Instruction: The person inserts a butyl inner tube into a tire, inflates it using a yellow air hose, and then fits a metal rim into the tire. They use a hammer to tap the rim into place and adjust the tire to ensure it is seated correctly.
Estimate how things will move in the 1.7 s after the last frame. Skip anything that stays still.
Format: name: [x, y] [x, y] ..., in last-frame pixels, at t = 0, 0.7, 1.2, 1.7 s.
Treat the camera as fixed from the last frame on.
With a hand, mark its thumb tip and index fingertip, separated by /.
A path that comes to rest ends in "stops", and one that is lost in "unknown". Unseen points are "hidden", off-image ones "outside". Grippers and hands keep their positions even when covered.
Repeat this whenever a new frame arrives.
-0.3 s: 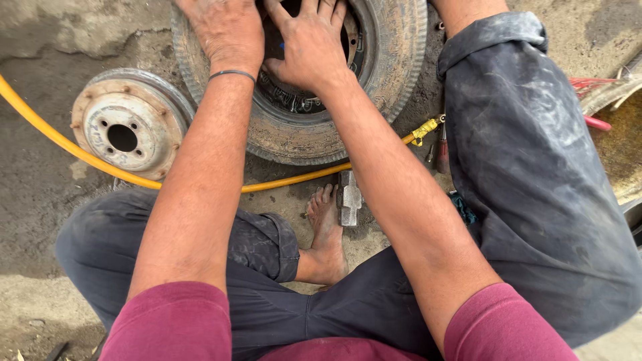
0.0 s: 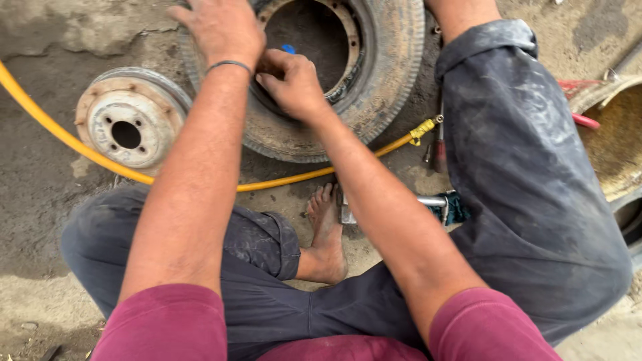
left hand: [238, 15]/[226, 2] [214, 60]/outside [58, 235]/[98, 201] [155, 259]/[154, 236]
right hand: [258, 78]/[252, 55] [310, 49]/[316, 21] [517, 214]/[554, 147] [440, 355]/[454, 334]

